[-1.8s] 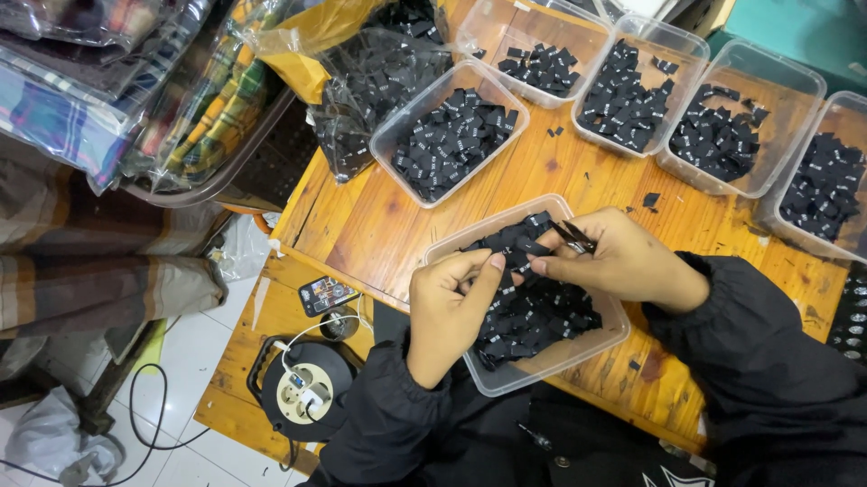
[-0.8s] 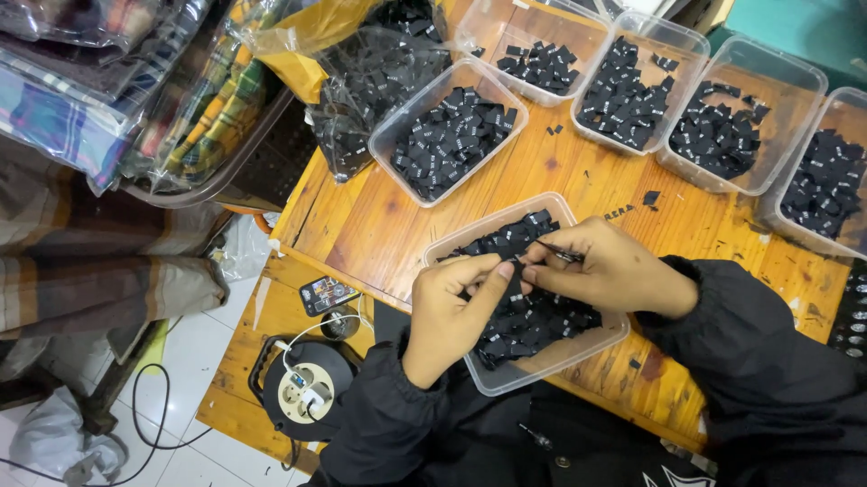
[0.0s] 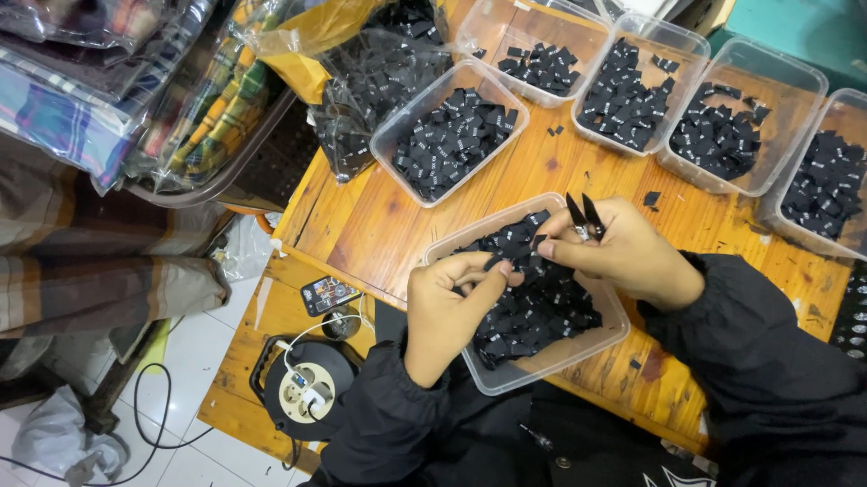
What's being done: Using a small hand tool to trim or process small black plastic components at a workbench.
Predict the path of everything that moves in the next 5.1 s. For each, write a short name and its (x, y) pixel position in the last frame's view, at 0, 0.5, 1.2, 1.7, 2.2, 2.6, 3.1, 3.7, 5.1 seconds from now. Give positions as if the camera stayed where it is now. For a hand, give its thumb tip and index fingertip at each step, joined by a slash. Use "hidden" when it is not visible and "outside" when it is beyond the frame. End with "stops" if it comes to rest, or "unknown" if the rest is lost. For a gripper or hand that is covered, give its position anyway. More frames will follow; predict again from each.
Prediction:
black metal thread snips: (588, 223) (583, 228) (573, 235) (569, 237) (572, 238) (569, 240) (564, 242) (563, 248) hidden
small black fabric size label: (536, 245) (529, 249) (517, 256) (520, 255) (519, 255) (519, 258) (522, 259) (526, 263) (532, 251)
left hand: (511, 269)/(511, 262) (499, 265)/(513, 260) (512, 270)/(518, 261) (518, 273)/(518, 263) (521, 269)/(513, 253) (510, 263)/(509, 256) (521, 271)/(515, 259) (509, 266)/(512, 237) (496, 246)/(504, 245)
right hand: (539, 245)/(535, 237) (536, 247)/(526, 238) (533, 268)/(526, 257) (535, 264)/(529, 260) (528, 266)/(526, 256) (522, 267)/(521, 258) (523, 264)/(521, 266) (521, 275)/(537, 283) (543, 255)/(532, 235)

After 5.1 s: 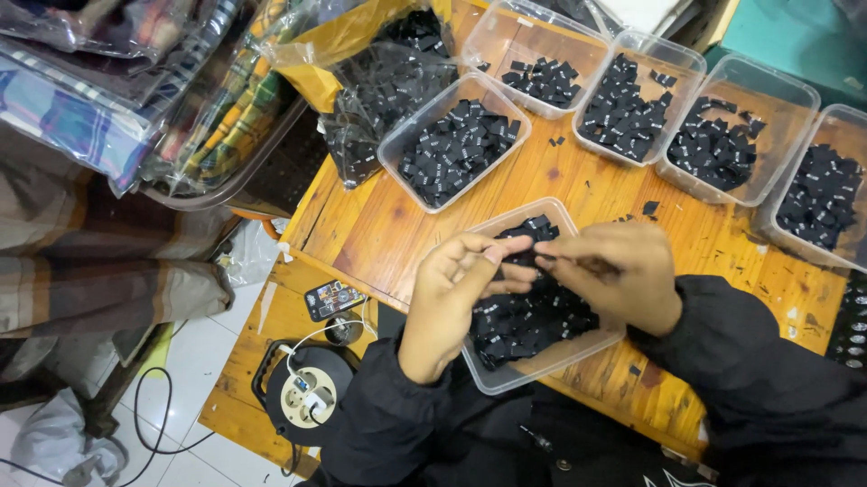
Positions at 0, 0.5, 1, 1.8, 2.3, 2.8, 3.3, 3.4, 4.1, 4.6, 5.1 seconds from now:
black metal thread snips: hidden hidden (590, 240) (551, 276) (548, 274) (547, 274) (543, 273) (543, 272) (558, 250) (565, 235) (564, 237)
left hand: (499, 248)/(507, 248) (535, 263)/(536, 246) (528, 267)/(534, 258) (517, 267)/(517, 263) (519, 271)/(523, 266) (520, 270)/(524, 265) (520, 271)/(523, 267) (520, 272)/(524, 267) (519, 265)/(525, 264) (512, 257)/(526, 261) (527, 258)/(525, 252)
right hand: (544, 258)/(534, 239) (548, 256)/(534, 262) (540, 259)/(532, 249) (541, 253)/(533, 297) (533, 252)/(548, 291) (532, 252)/(551, 291) (533, 252)/(554, 291) (532, 253)/(555, 290) (551, 223)/(545, 267) (533, 251)/(527, 253) (537, 243)/(525, 257)

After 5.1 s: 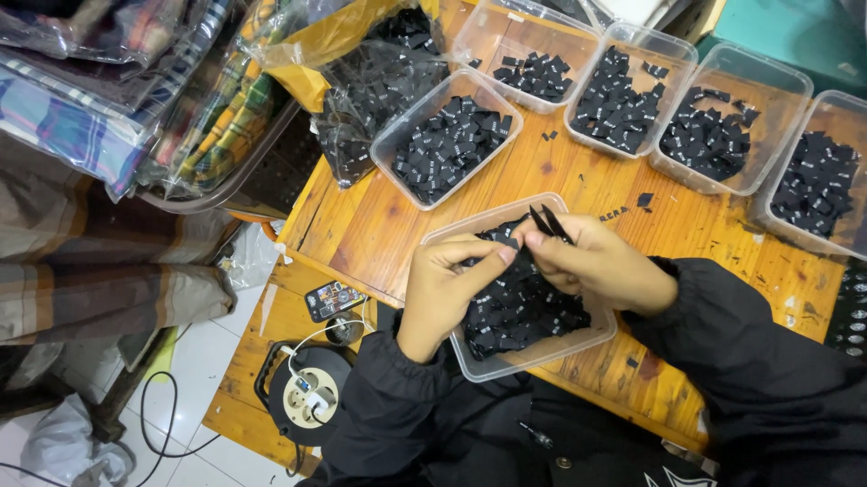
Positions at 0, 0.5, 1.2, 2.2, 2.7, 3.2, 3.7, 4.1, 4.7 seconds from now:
black metal thread snips: (554, 230) (555, 232) (539, 246) (532, 251) (532, 251) (532, 251) (540, 245) (553, 231) (657, 122)
small black fabric size label: (519, 249) (516, 251) (506, 234) (511, 241) (510, 242) (511, 241) (506, 240) (514, 250) hidden
left hand: (517, 251)/(515, 246) (511, 252)/(504, 244) (501, 241)/(502, 237) (509, 251)/(507, 247) (507, 253)/(506, 249) (509, 253)/(507, 248) (506, 251)/(507, 244) (508, 255)/(512, 251) (497, 247)/(508, 223)
right hand: (527, 236)/(516, 251) (521, 253)/(515, 246) (540, 228)/(525, 266) (527, 229)/(536, 272) (527, 231)/(538, 275) (527, 231)/(541, 273) (537, 220)/(535, 267) (522, 246)/(516, 242) (640, 111)/(652, 130)

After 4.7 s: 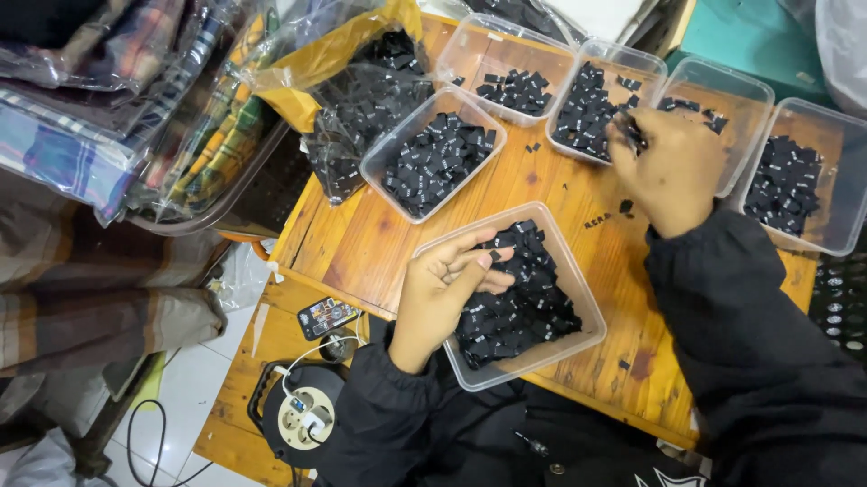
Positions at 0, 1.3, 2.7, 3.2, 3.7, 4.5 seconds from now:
black metal thread snips: (631, 133) (537, 244) (518, 251) (518, 253) (519, 252) (536, 239)
left hand: (486, 257)/(495, 233) (489, 245)/(494, 239) (500, 250)/(501, 244) (499, 250)/(502, 244) stops
right hand: (615, 123)/(627, 139) (538, 224)/(511, 253) (515, 235)/(527, 275) (514, 236)/(530, 275) (516, 236)/(529, 278) (532, 216)/(519, 258)

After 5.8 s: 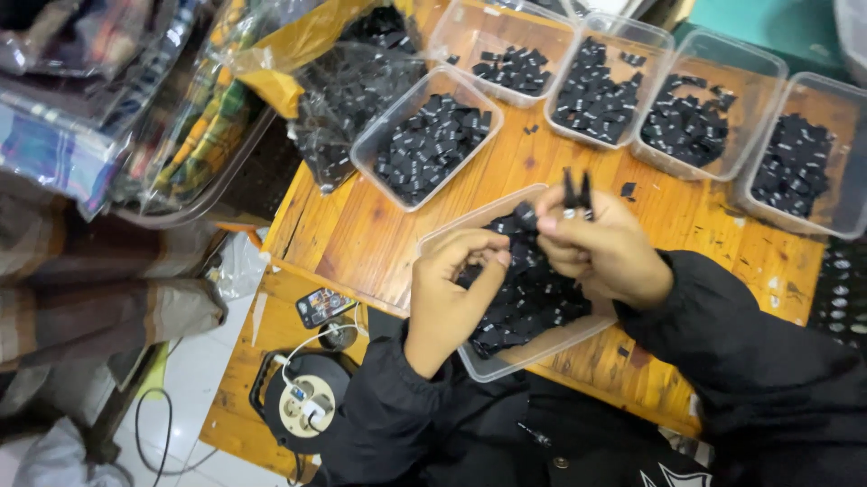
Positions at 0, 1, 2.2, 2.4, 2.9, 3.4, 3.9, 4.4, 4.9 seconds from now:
black metal thread snips: (578, 202) outside (579, 228) (578, 225) (563, 242) (554, 249) (564, 235) (568, 228) (575, 223)
small black fabric size label: (527, 215) (866, 107) hidden hidden hidden hidden hidden hidden hidden
small black fabric size label: hidden hidden (539, 229) (538, 226) (515, 250) (505, 258) hidden hidden hidden
left hand: (508, 253)/(510, 239) (512, 285)/(518, 282) (505, 266)/(511, 261) (495, 250)/(507, 250) (506, 245)/(510, 260) (499, 241)/(509, 252) (489, 254)/(510, 230) (507, 316)/(526, 273) (490, 266)/(518, 238)
right hand: (544, 226)/(537, 215) outside (535, 236)/(530, 230) (537, 231)/(529, 227) (526, 250)/(522, 251) (516, 269)/(520, 261) (532, 249)/(527, 238) (536, 244)/(531, 235) (542, 238)/(537, 227)

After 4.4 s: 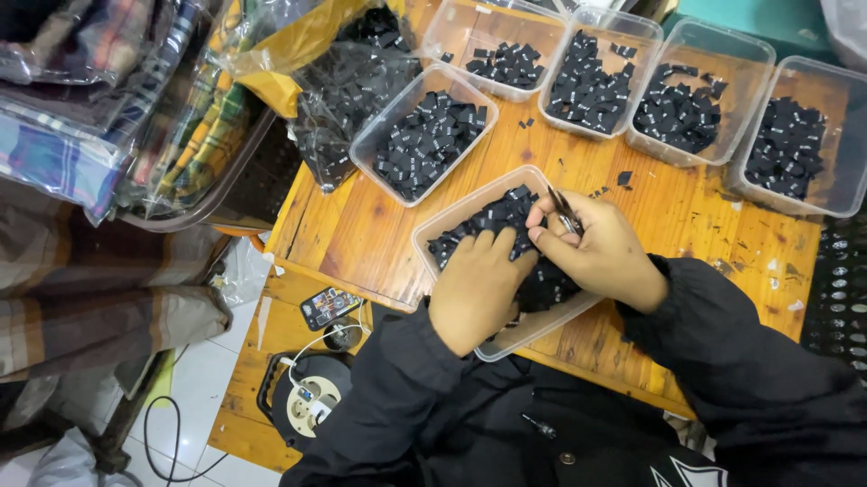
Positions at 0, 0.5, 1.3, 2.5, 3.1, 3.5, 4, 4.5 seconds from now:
black metal thread snips: (566, 215) (574, 210) (558, 234) (564, 228) (569, 216) (566, 219) stops
left hand: (509, 305)/(527, 262) (491, 255)/(518, 226) (490, 249)/(515, 223) (490, 235)/(499, 227) (497, 239)/(509, 233) (493, 227)/(506, 218) (485, 225)/(509, 215) (479, 223)/(503, 220)
right hand: (536, 232)/(530, 224) (541, 226)/(536, 215) (526, 260)/(526, 241) (530, 249)/(530, 249) (535, 235)/(530, 227) (539, 243)/(534, 231) stops

